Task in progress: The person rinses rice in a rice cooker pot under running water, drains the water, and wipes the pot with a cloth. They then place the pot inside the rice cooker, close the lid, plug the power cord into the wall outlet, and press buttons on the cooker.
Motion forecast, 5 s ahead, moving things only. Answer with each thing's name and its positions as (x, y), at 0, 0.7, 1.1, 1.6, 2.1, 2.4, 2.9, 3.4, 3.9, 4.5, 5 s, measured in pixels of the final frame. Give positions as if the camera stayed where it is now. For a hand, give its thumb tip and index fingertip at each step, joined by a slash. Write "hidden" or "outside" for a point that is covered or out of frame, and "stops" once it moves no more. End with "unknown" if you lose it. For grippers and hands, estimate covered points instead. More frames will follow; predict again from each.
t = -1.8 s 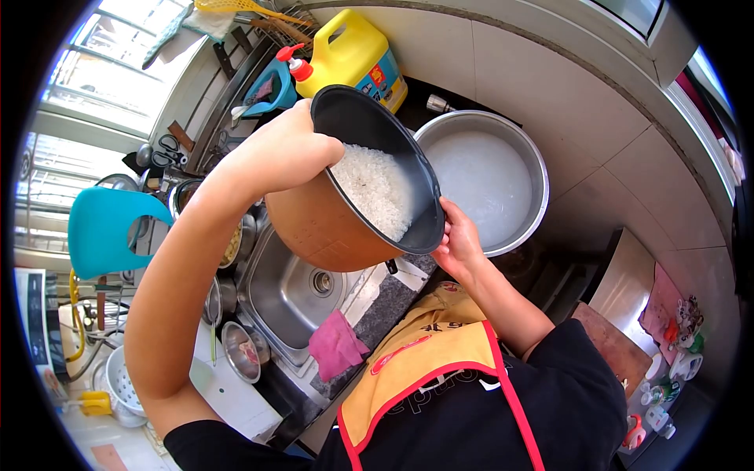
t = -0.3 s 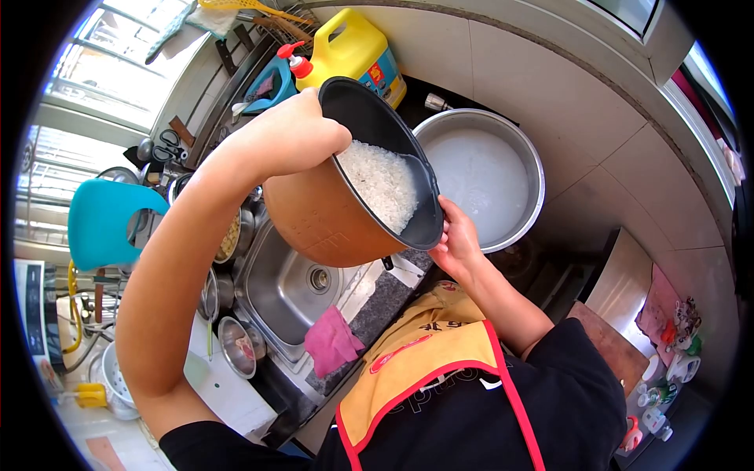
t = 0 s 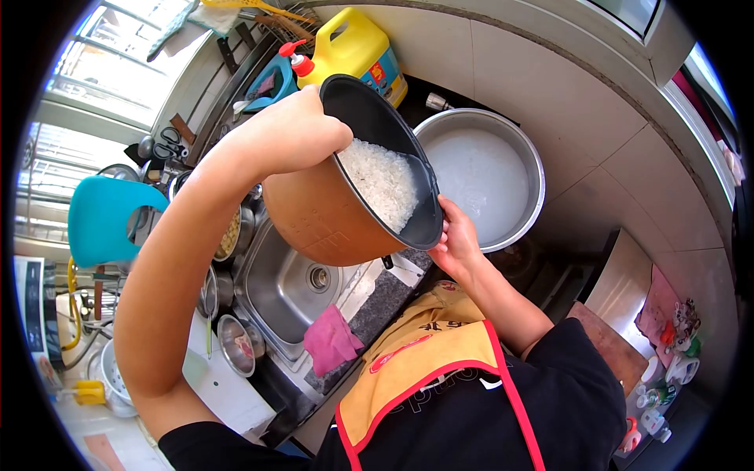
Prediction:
rice cooker inner pot: (351, 173) (349, 176) (345, 190) (291, 295) (262, 292) (263, 288) (266, 291) (255, 318) (261, 272) (252, 267) (258, 264)
chrome faucet lever: hidden hidden hidden (256, 174) (256, 174) (256, 174) (256, 174) (256, 174) (256, 176) (269, 166) (274, 163)
left hand: (335, 134)/(319, 136) (332, 134)/(316, 141) (304, 177)/(324, 144) (287, 338)/(302, 333) (274, 338)/(279, 333) (272, 335)/(276, 333) (279, 341)/(287, 335) (265, 358)/(265, 349) (265, 318)/(270, 316) (261, 314)/(268, 308) (266, 311)/(272, 306)

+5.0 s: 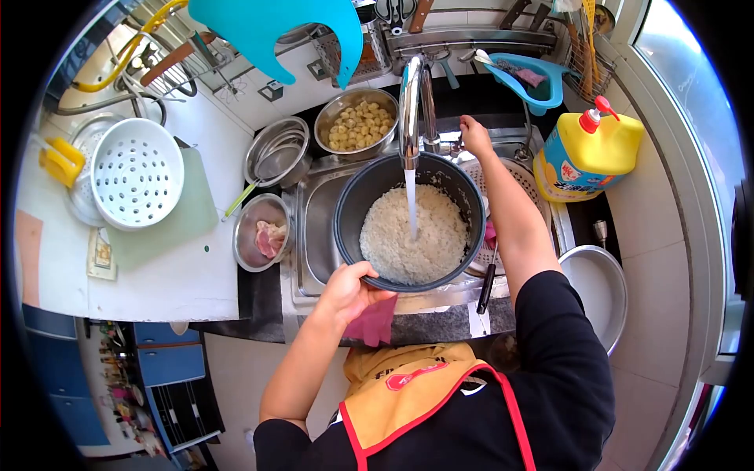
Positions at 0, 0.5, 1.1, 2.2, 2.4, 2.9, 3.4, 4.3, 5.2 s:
rice cooker inner pot: (409, 221) (398, 237) (406, 252) (401, 223) (407, 237) (404, 240) (394, 239) (404, 244) (403, 232)
left hand: (373, 268)/(383, 270) (360, 282)/(369, 283) (354, 284)/(357, 288) (349, 250)/(357, 252) (350, 264)/(359, 260) (348, 264)/(355, 267) (340, 256)/(345, 261) (351, 270)/(357, 277) (373, 284)/(384, 281)
right hand: (461, 123)/(462, 116) (462, 132)/(464, 131) (465, 218)/(468, 227) (471, 206)/(467, 219) (476, 220)/(473, 234) (473, 225)/(468, 237) (463, 228)/(456, 236) (463, 239)/(475, 246) (466, 152)/(468, 145)

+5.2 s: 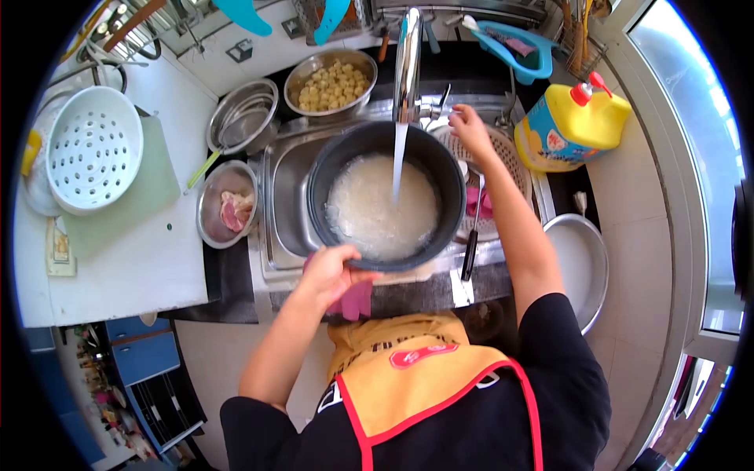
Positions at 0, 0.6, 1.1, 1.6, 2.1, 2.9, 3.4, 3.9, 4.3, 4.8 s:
rice cooker inner pot: (385, 195) (392, 205) (371, 224) (326, 287) (329, 294) stops
light pink cloth: (477, 203) (477, 203) (477, 203) (438, 210) (263, 231) (252, 184) (249, 172) (314, 183) (280, 178) (294, 174)
left hand: (356, 253)/(367, 249) (358, 260)/(372, 254) (339, 282)/(352, 277) (299, 337)/(309, 325) (261, 242)/(256, 220) (322, 138)/(321, 128) (341, 182)/(346, 184) (341, 189)/(342, 181) (339, 187)/(346, 183) (338, 176)/(336, 172)
right hand: (451, 114)/(452, 108) (435, 103)/(435, 102) (454, 144)/(447, 134) (446, 192)/(444, 189) (360, 138)/(365, 129) (334, 157)/(338, 142) (357, 179)/(332, 157) (349, 203)/(348, 200) (357, 191)/(345, 160) (349, 175)/(350, 167)

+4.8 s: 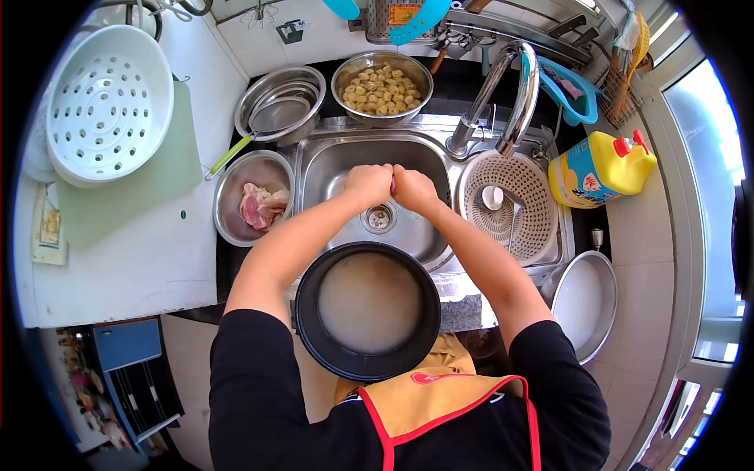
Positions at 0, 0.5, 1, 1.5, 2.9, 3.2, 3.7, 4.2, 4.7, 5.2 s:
light pink cloth: (392, 185) (400, 180) (374, 181) (391, 177) (527, 240) (528, 195) (537, 239) (574, 259) (527, 286) (485, 316)
left hand: (385, 187)/(383, 182) (398, 170)/(396, 164) (362, 179)/(362, 172) (370, 166)/(372, 170) (513, 297)/(524, 289) (557, 189)/(576, 216) (575, 286)/(586, 233) (538, 214)/(569, 213) (541, 249)/(537, 244) (327, 357)/(318, 347)
right hand: (395, 187)/(397, 178) (386, 196)/(394, 193) (377, 210)/(374, 203) (417, 169)/(421, 173) (541, 227)/(526, 211) (548, 216)/(535, 192) (576, 233)/(566, 213) (594, 228)/(579, 214) (546, 258)/(536, 237) (474, 310)/(465, 276)

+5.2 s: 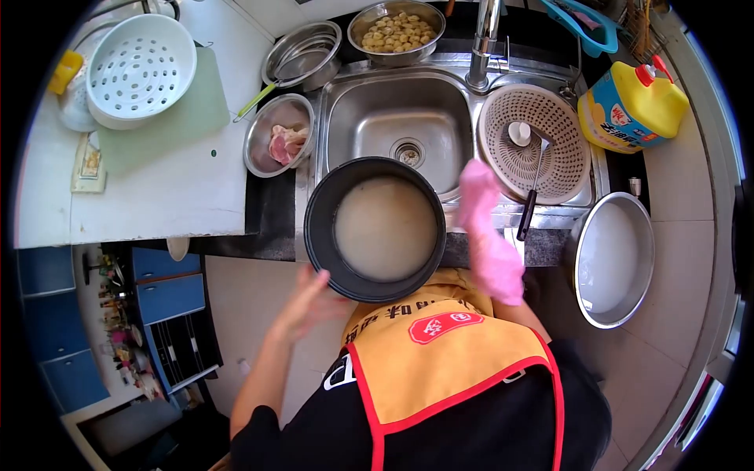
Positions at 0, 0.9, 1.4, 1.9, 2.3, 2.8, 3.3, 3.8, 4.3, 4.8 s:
rice cooker inner pot: (375, 230) (362, 196) (397, 155) (385, 132) (392, 159) (394, 142) (427, 125) (473, 127) (479, 134) (448, 150)
light pink cloth: (489, 233) (251, 162) (462, 270) (444, 207) (490, 179) (535, 151) (497, 163) stops
left hand: (326, 269)/(325, 265) (311, 281)/(333, 252) (339, 228)/(360, 223) (348, 210)/(367, 209) (343, 234)/(364, 232) (359, 204)/(373, 194) (395, 178)/(410, 178) (437, 175)/(452, 173) (442, 181)/(457, 176) (397, 198)/(414, 193)
right hand: (469, 218)/(461, 182) (384, 175)/(393, 152) (449, 228)/(456, 198) (439, 172)/(445, 148) (407, 155)/(409, 148) (529, 131)/(531, 128) (514, 111)/(522, 110) (504, 45)/(509, 55) (505, 46)/(509, 55) (524, 81)/(522, 92)

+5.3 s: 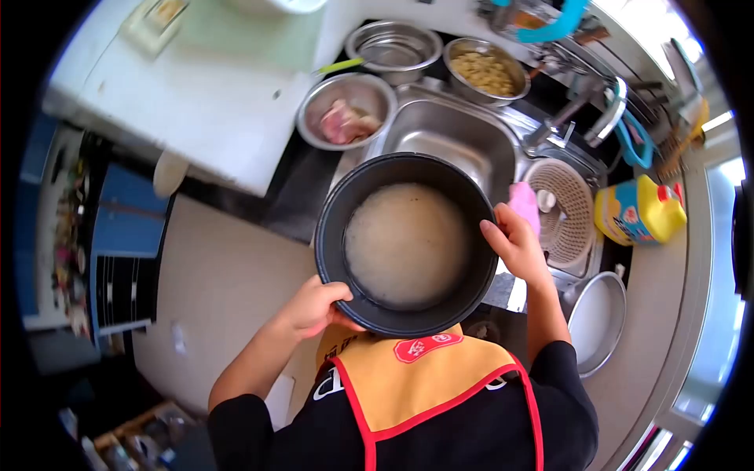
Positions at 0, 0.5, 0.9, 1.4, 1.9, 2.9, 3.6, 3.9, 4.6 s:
rice cooker inner pot: (406, 245) (210, 304) (136, 296) (87, 253) (61, 199) (78, 131) (87, 135) stops
rice cooker lid: hidden hidden hidden (82, 112) (82, 112) (82, 112) (82, 112) (82, 111) (81, 133)
left hand: (349, 291)/(364, 278) (205, 346)/(214, 331) (137, 329)/(142, 318) (90, 280)/(92, 281) (59, 215)/(61, 220) (72, 145)/(74, 149) (83, 148)/(83, 156) (84, 152)/(78, 152) (82, 163)/(77, 163)
right hand: (482, 222)/(499, 232) (233, 262)/(247, 263) (142, 265)/(148, 262) (88, 228)/(91, 223) (67, 176)/(69, 175) (83, 113)/(86, 111) (92, 111)/(95, 109) (83, 100)/(85, 88) (83, 119)/(80, 122)

